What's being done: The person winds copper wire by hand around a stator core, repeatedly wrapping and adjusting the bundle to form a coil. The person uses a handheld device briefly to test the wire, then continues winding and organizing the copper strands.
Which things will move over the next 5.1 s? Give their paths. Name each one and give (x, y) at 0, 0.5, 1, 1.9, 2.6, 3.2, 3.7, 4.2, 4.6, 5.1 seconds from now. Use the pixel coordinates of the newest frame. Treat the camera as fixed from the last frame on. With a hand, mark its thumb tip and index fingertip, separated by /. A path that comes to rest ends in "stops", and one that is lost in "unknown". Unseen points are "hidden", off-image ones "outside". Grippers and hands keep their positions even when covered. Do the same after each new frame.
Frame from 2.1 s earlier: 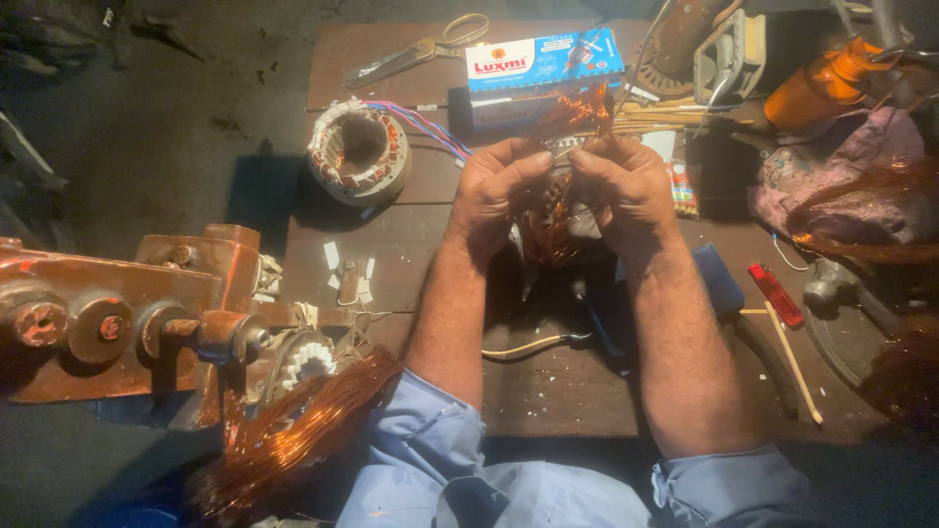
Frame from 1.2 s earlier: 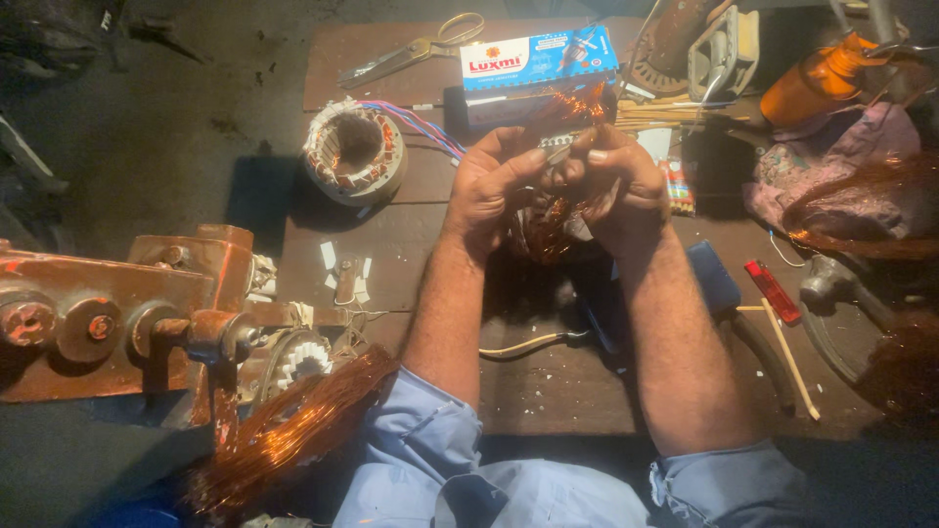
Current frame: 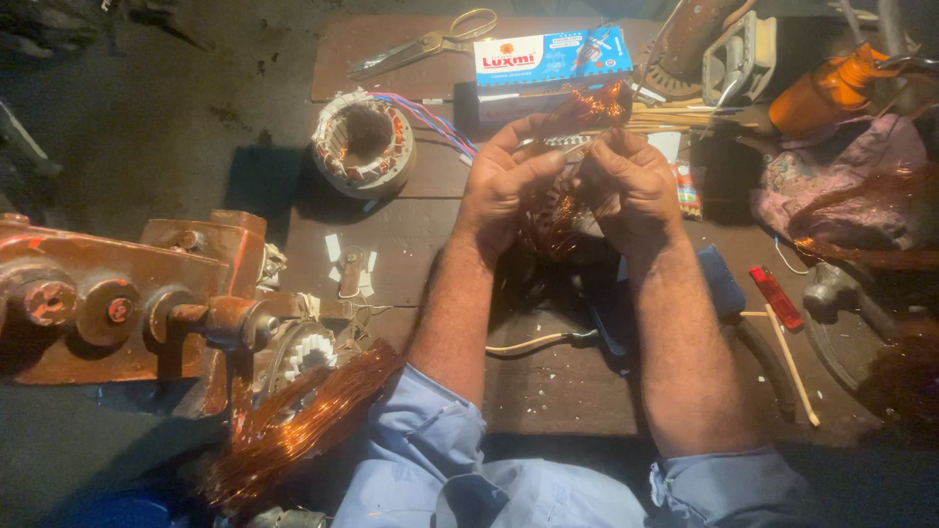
left hand: (555, 158)/(554, 121) (570, 176)/(559, 127) (545, 155)/(538, 113) (549, 157)/(545, 117) (540, 151)/(529, 119) (543, 151)/(532, 118) (548, 153)/(539, 120) (544, 150)/(536, 119) (549, 154)/(540, 119) (555, 159)/(542, 121)
right hand: (603, 143)/(596, 135) (605, 139)/(592, 139) (612, 160)/(597, 161) (606, 164)/(599, 167) (621, 147)/(605, 134) (621, 134)/(609, 140) (586, 160)/(581, 155) (620, 147)/(611, 144) (599, 146)/(588, 139) (621, 134)/(616, 124)

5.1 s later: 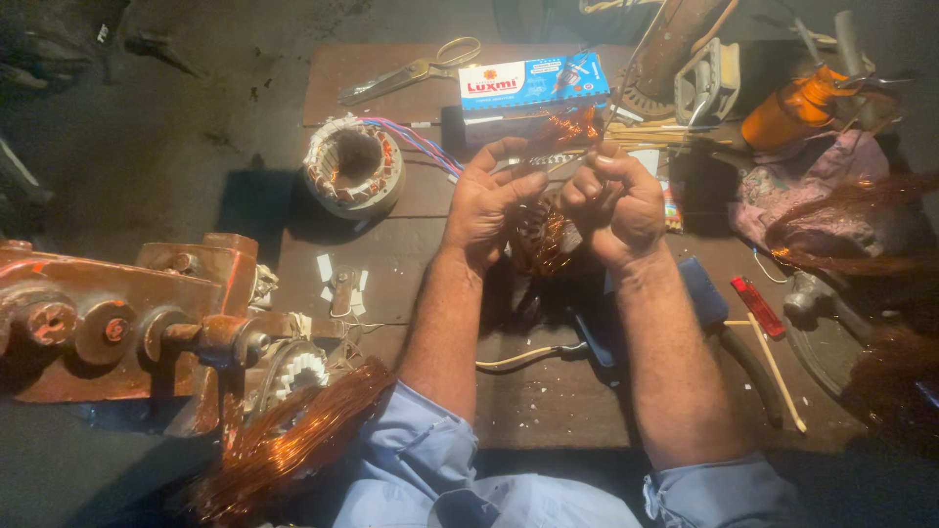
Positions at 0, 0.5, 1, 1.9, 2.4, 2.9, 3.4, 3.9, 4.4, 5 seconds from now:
left hand: (539, 177)/(526, 141) (546, 183)/(531, 143) (532, 172)/(524, 144) (537, 177)/(531, 146) (530, 172)/(527, 136) (530, 172)/(523, 128) (523, 165)/(510, 128) (514, 162)/(494, 126) stops
right hand: (602, 152)/(597, 143) (567, 171)/(569, 165) (604, 165)/(589, 148) (593, 163)/(585, 159) (610, 146)/(597, 151) (560, 191)/(559, 155) (610, 167)/(600, 165) (543, 215)/(541, 202) (569, 193)/(563, 194) (593, 174)/(586, 179)

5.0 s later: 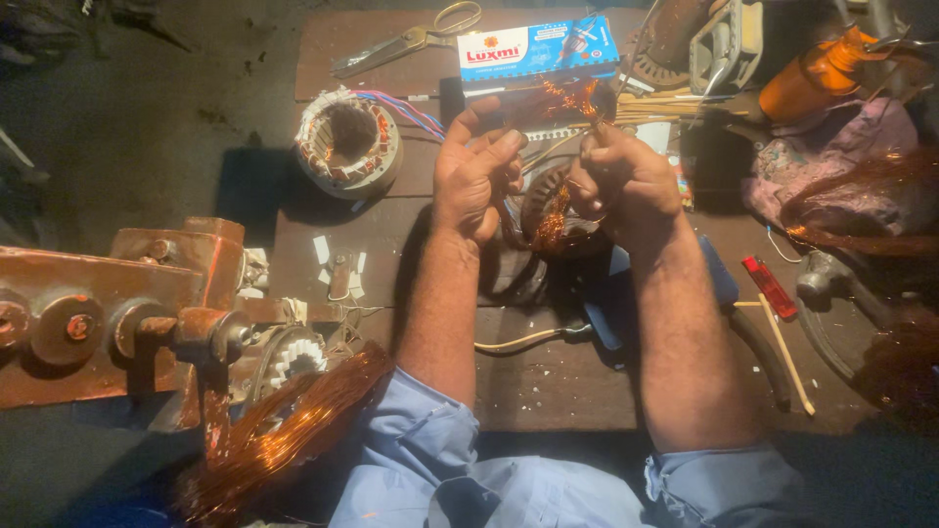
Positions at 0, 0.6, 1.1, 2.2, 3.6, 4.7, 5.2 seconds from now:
left hand: (514, 138)/(495, 105) (516, 140)/(499, 104) (517, 138)/(500, 106) (513, 136)/(495, 104) (530, 150)/(515, 104) (534, 150)/(519, 108) (523, 152)/(523, 104)
right hand: (600, 148)/(592, 155) (558, 182)/(555, 173) (567, 177)/(556, 159) (549, 207)/(538, 187) (560, 180)/(550, 180) (553, 185)/(546, 179) (567, 189)/(557, 156)

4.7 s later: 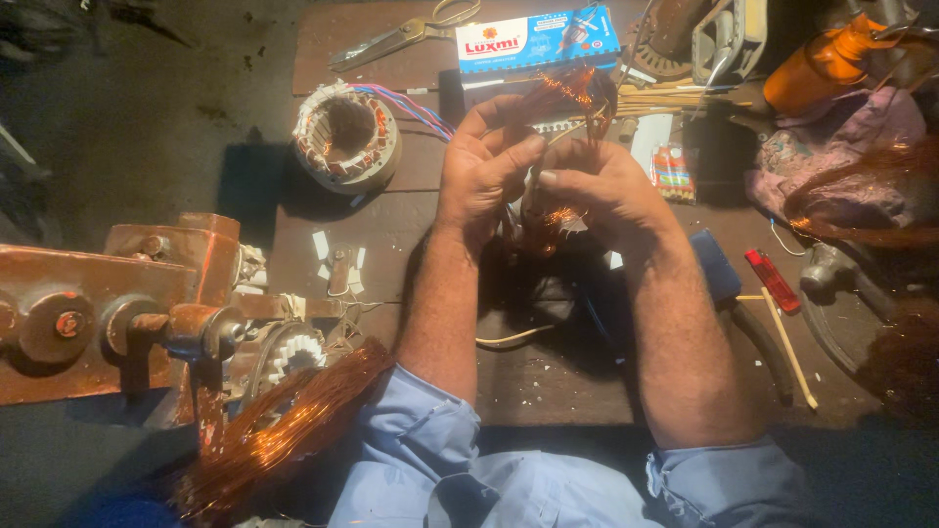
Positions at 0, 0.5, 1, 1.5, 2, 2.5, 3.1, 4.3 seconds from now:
copper wire coil: (560, 157) (565, 164) (580, 166) (580, 163) stops
left hand: (534, 143)/(519, 101) (524, 145)/(523, 97) (560, 173)/(552, 110) (542, 155)/(541, 115) (531, 139)/(528, 131) (523, 129)/(522, 125) (532, 133)/(529, 127) (541, 133)/(537, 128)
right hand: (554, 179)/(547, 173) (567, 183)/(557, 149) (608, 132)/(596, 130) (596, 144)/(595, 142) (589, 138)/(581, 135) (596, 147)/(596, 146) (579, 157)/(587, 150) (587, 135)/(591, 134)

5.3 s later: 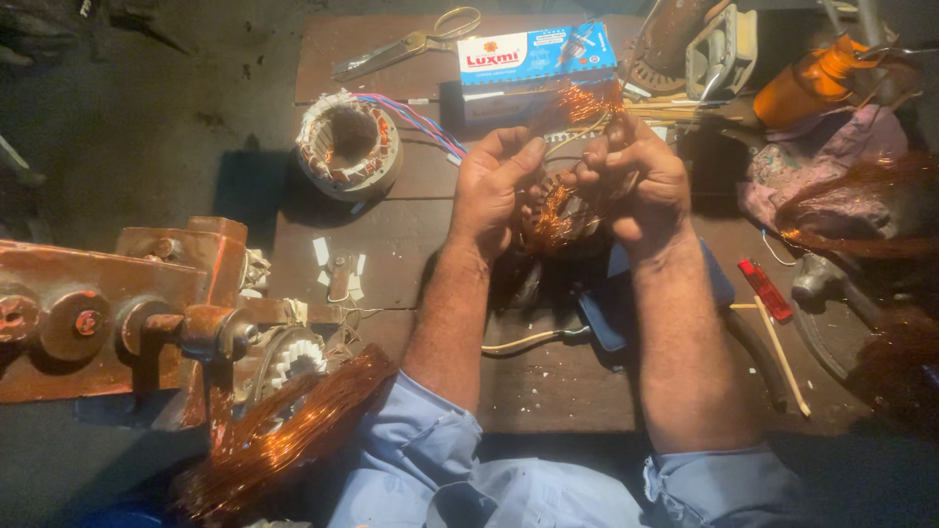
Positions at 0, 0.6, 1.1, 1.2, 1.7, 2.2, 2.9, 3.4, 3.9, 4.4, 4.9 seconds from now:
left hand: (537, 142)/(534, 135) (545, 149)/(545, 140) (546, 147)/(546, 140) (545, 145)/(545, 139) (545, 148)/(543, 140) (532, 145)/(529, 136) (548, 151)/(545, 137) (564, 162)/(557, 139) (531, 134)/(540, 143) (541, 141)/(552, 148) (534, 136)/(541, 147)
right hand: (614, 151)/(612, 129) (581, 148)/(580, 137) (599, 149)/(591, 126) (601, 149)/(590, 127) (589, 147)/(586, 134) (593, 152)/(589, 153) (584, 157)/(580, 149) (591, 141)/(586, 132) (636, 132)/(602, 108) (587, 159)/(574, 154) (584, 168)/(579, 164)

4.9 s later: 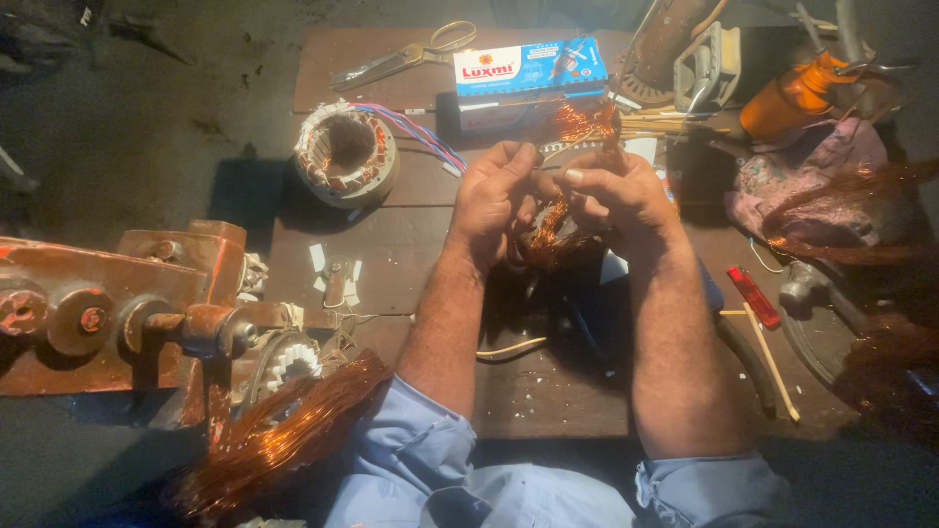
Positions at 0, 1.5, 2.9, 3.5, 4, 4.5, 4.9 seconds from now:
left hand: (528, 146)/(535, 156) (533, 147)/(540, 156) (527, 149)/(534, 155) (543, 172)/(551, 159) (543, 156)/(555, 150) (539, 151)/(546, 151) (546, 166)/(539, 134)
right hand: (577, 177)/(572, 173) (577, 165)/(576, 161) (625, 147)/(610, 145) (603, 166)/(591, 157) (595, 151)/(593, 162) (592, 162)/(583, 160) (581, 170)/(582, 164)

